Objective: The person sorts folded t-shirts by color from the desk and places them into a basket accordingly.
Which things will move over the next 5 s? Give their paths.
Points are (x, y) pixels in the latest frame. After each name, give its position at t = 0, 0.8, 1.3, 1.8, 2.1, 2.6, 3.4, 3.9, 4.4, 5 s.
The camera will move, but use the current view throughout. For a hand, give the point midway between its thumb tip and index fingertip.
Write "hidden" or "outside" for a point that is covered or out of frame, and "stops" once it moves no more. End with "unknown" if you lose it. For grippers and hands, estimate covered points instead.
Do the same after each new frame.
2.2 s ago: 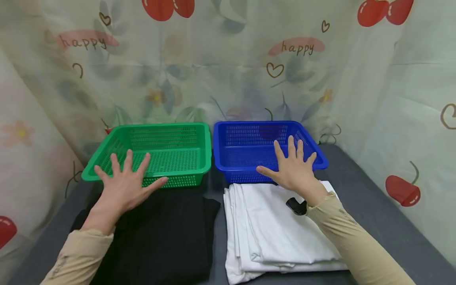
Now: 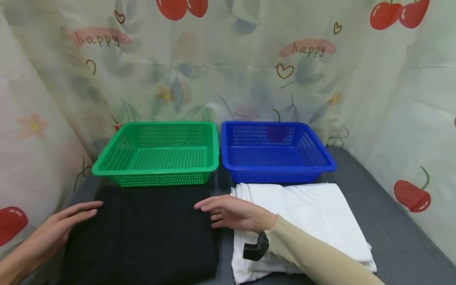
folded black t-shirt: (145, 232) (143, 234) (138, 232) (130, 236) (131, 236) (131, 236) (129, 236) (130, 228) (129, 208) (144, 166)
left hand: (104, 203) (118, 214) (107, 202) (100, 212) (103, 214) (103, 211) (106, 210) (103, 205) (92, 187) (111, 144)
right hand: (200, 206) (183, 213) (185, 209) (206, 207) (203, 207) (183, 217) (170, 216) (176, 204) (183, 184) (196, 149)

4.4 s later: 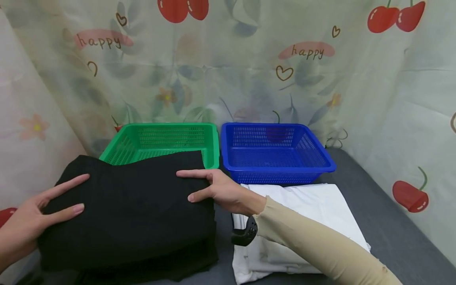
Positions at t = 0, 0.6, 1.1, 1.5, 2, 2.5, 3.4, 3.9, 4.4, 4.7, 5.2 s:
folded black t-shirt: (130, 208) (146, 166) (156, 145) (158, 141) (166, 158) stops
folded black t-shirt: (157, 266) (157, 266) (157, 266) (157, 266) (157, 266) (157, 266) (157, 266) (153, 233) stops
left hand: (93, 187) (113, 145) (128, 121) (132, 119) (128, 136) (132, 176) (123, 207) (133, 214) (132, 214) (132, 214) (130, 211)
right hand: (184, 184) (197, 150) (200, 131) (199, 132) (211, 144) (208, 180) (206, 209) (199, 223) (201, 221) (201, 221) (201, 217)

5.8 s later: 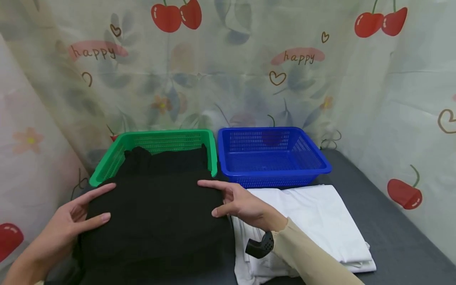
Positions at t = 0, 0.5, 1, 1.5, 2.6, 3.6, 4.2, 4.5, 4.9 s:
folded black t-shirt: (155, 219) (160, 174) (161, 157) (163, 148) (163, 164) stops
left hand: (118, 195) (125, 157) (133, 140) (140, 129) (195, 173) (253, 211) (262, 213) (269, 219) (264, 220)
right hand: (206, 196) (208, 155) (204, 142) (201, 141) (261, 167) (324, 190) (327, 199) stops

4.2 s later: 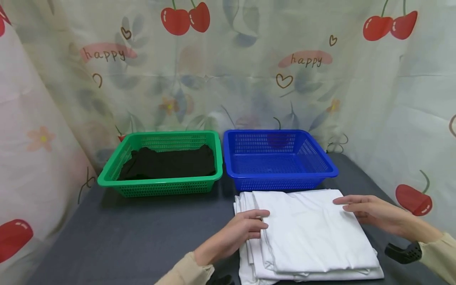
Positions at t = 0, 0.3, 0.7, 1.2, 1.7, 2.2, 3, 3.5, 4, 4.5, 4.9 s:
folded white t-shirt: (313, 230) (314, 230) (311, 231) (301, 232) (301, 232) (300, 232) (291, 234) (291, 235) (291, 219) (288, 182) (283, 156)
left hand: (268, 216) (274, 222) (270, 223) (259, 224) (260, 222) (257, 224) (249, 224) (251, 222) (248, 204) (245, 168) (246, 145)
right hand: (333, 202) (332, 203) (333, 200) (334, 198) (327, 205) (326, 203) (317, 204) (309, 211) (315, 195) (314, 163) (306, 140)

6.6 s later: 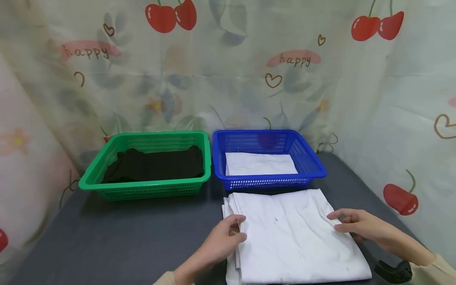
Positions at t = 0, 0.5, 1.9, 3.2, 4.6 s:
folded white t-shirt: (294, 235) (295, 235) (278, 239) (280, 236) (280, 220)
left hand: (247, 224) (255, 232) (238, 226) (240, 225) (238, 202)
right hand: (327, 219) (329, 223) (316, 222) (301, 217) (308, 199)

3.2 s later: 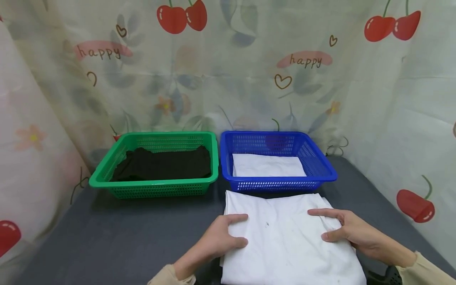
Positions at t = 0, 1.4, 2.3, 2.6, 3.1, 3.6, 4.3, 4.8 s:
folded white t-shirt: (289, 240) (289, 223) (288, 167) (286, 143) (275, 160) stops
left hand: (248, 226) (246, 203) (244, 151) (247, 131) (242, 138) (249, 178) (243, 214) (255, 222)
right hand: (310, 221) (318, 203) (317, 151) (313, 128) (309, 141) (323, 169) (325, 208) (318, 225)

